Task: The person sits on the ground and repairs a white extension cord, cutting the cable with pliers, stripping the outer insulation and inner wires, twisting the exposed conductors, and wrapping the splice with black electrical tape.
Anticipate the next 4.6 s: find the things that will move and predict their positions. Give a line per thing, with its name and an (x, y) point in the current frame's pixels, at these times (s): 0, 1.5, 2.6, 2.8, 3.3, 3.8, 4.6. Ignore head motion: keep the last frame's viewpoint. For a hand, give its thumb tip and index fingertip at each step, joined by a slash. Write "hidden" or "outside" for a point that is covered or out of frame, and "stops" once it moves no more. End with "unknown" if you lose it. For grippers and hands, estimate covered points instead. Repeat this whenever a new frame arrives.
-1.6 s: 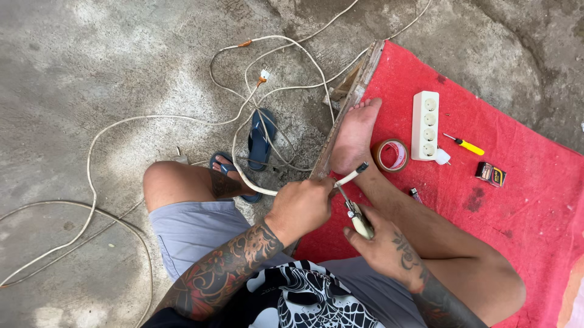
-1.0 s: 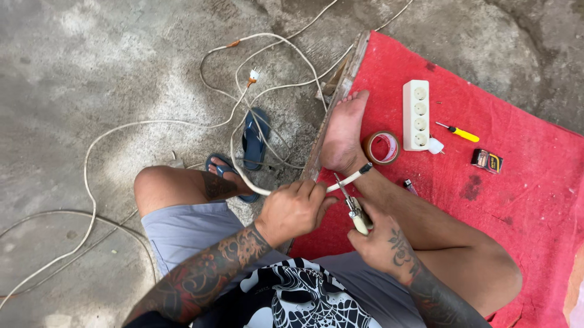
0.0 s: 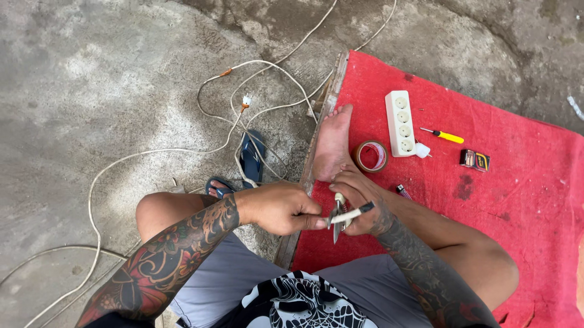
white extension cable: (251, 182) (265, 188) (257, 196) (258, 196) (255, 188) (254, 180) (321, 197)
cream-handled cutting pliers: (338, 215) (356, 214) (350, 220) (345, 217) (345, 216) (348, 213) (336, 236)
left hand: (323, 229)/(295, 224) (316, 202)/(317, 194) (333, 214)/(319, 216) (335, 226)/(326, 228) (334, 232)/(320, 235) (330, 200)/(313, 196) (316, 207)/(291, 213)
right hand: (332, 211)/(335, 187) (355, 229)/(342, 223) (347, 228)/(338, 208) (341, 222)/(336, 199) (332, 217)/(336, 195) (341, 228)/(339, 213) (333, 225)/(343, 199)

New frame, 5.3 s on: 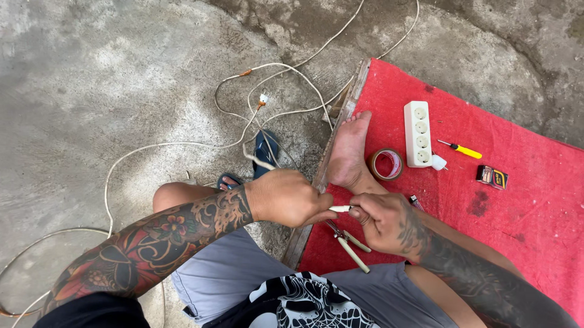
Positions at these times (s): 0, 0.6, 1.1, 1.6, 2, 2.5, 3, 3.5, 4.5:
white extension cable: (338, 209) (281, 186) (344, 270) (311, 269) (270, 210) (282, 199) (293, 201) (293, 194) (310, 202)
cream-handled cutting pliers: (347, 241) (347, 241) (347, 241) (347, 241) (347, 241) (351, 230) (374, 205) (368, 203) (377, 211)
left hand: (330, 220)/(306, 206) (321, 240)/(319, 229) (336, 285)/(310, 277) (337, 259)/(334, 290) (346, 185)/(338, 194) (353, 187)/(342, 187) (352, 189)/(347, 187) (346, 180)/(344, 179) (357, 201)/(352, 193)
right hand: (357, 212)/(356, 209) (341, 246)/(340, 265) (374, 267)/(365, 251) (364, 235)/(352, 232) (363, 215)/(392, 179) (355, 249)/(361, 231) (381, 235)/(409, 198) (368, 222)/(390, 195) (388, 210)/(380, 228)

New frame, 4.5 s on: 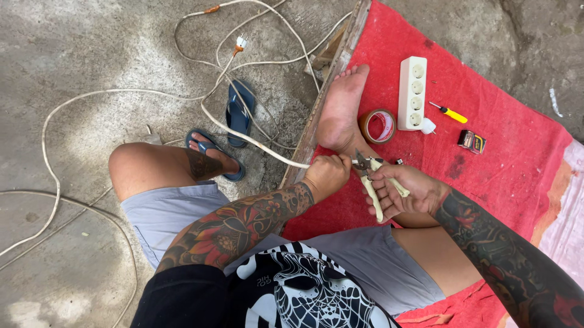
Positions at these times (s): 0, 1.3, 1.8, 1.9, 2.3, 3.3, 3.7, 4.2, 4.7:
white extension cable: (294, 164) (277, 153) (260, 138) (258, 140) (255, 175) (264, 210) (263, 194) (206, 244) (199, 237)
cream-handled cutting pliers: (372, 179) (368, 178) (347, 203) (323, 198) stops
left hand: (342, 163)/(338, 155) (334, 150)/(332, 144) (326, 130)/(321, 128) (329, 132)/(320, 131) (310, 190)/(312, 181) (345, 211)/(331, 222) (331, 217)/(323, 213) (306, 316)/(291, 302) (293, 304)/(289, 284)
right hand: (374, 173)/(364, 191) (364, 188)/(355, 191) (352, 220)/(360, 200) (334, 216)/(339, 187) (349, 171)/(333, 202) (369, 208)/(363, 195) (358, 216)/(356, 232) (367, 64)/(347, 55) (367, 66)/(343, 58)

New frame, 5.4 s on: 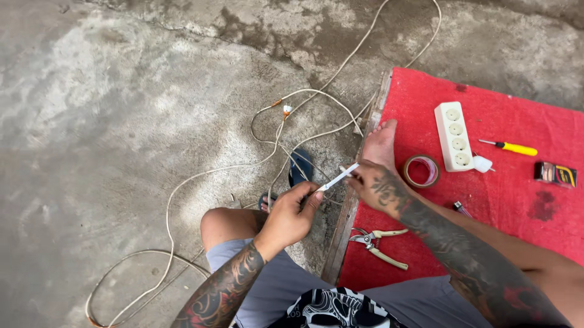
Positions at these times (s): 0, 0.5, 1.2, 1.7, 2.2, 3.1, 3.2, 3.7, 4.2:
white extension cable: (325, 188) (372, 187) (373, 215) (380, 209) (370, 232) (283, 255) (280, 257) (265, 270) (255, 294)
short white insulation sleeve with black tip: (345, 170) (391, 184) (471, 209) stops
left hand: (319, 195)/(317, 194) (368, 193)/(367, 189) (369, 222)/(367, 223) (374, 216)/(373, 211) (360, 234)/(362, 237) (352, 315)/(350, 298) (354, 316)/(346, 301) outside outside
right hand: (354, 182)/(353, 175) (424, 197)/(427, 174) (401, 211)/(393, 196) (393, 218)/(389, 195) (393, 239)/(384, 229) (393, 321)/(403, 322) (397, 322)/(397, 317) outside outside

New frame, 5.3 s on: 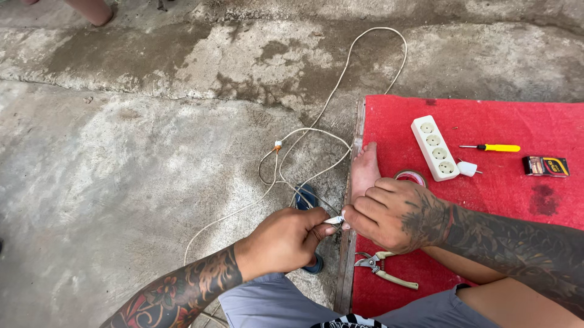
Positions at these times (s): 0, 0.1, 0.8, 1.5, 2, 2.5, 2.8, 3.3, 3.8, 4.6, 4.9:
white extension cable: (332, 220) (335, 217) (344, 220) (351, 219) (367, 247) (365, 231) (360, 227) (360, 218) (371, 196) (337, 213) (330, 211)
left hand: (330, 229)/(320, 233) (330, 229)/(320, 228) (335, 234)/(324, 229) (339, 231)/(335, 229) (344, 260)/(345, 256) (366, 242)/(356, 252) (361, 241)/(355, 241) (363, 229)/(358, 231) (364, 211)/(365, 211) (339, 222)/(339, 228) (330, 223)/(327, 235)
right hand: (355, 220)/(351, 210) (362, 218)/(356, 211) (371, 223)/(361, 209) (367, 227)/(372, 208) (397, 245)/(396, 245) (381, 224)/(371, 214) (384, 226)/(372, 212) (379, 219)/(375, 211) (391, 178)/(398, 174) (349, 208)/(351, 201) (341, 204)/(346, 201)

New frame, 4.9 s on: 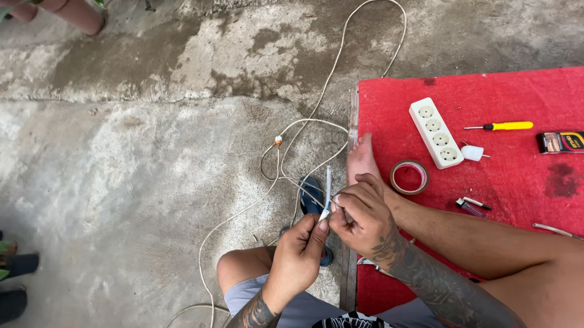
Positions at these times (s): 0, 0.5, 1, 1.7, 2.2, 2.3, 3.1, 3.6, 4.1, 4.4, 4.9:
white extension cable: (325, 214) (306, 230) (326, 251) (325, 238) (333, 213) (337, 216) (349, 214) (348, 222) (350, 217) (356, 214) (377, 247)
left hand: (327, 226)/(325, 237) (306, 237)/(317, 247) (321, 256)/(318, 275) (323, 242)/(331, 252) (333, 225)/(334, 216) (339, 223)/(338, 211) (347, 221)/(347, 211) (347, 231)/(346, 228) (351, 228)/(347, 231) (356, 224)/(352, 227) (361, 252)/(364, 251)
right hand: (336, 206)/(339, 203) (329, 224)/(316, 212) (328, 245)/(326, 249) (374, 170)/(369, 165) (336, 216)/(341, 199) (339, 208)/(343, 197) (369, 183)/(374, 173) (355, 226)/(352, 218) (358, 225)/(362, 212) (363, 217)/(365, 208) (421, 149)/(415, 151)

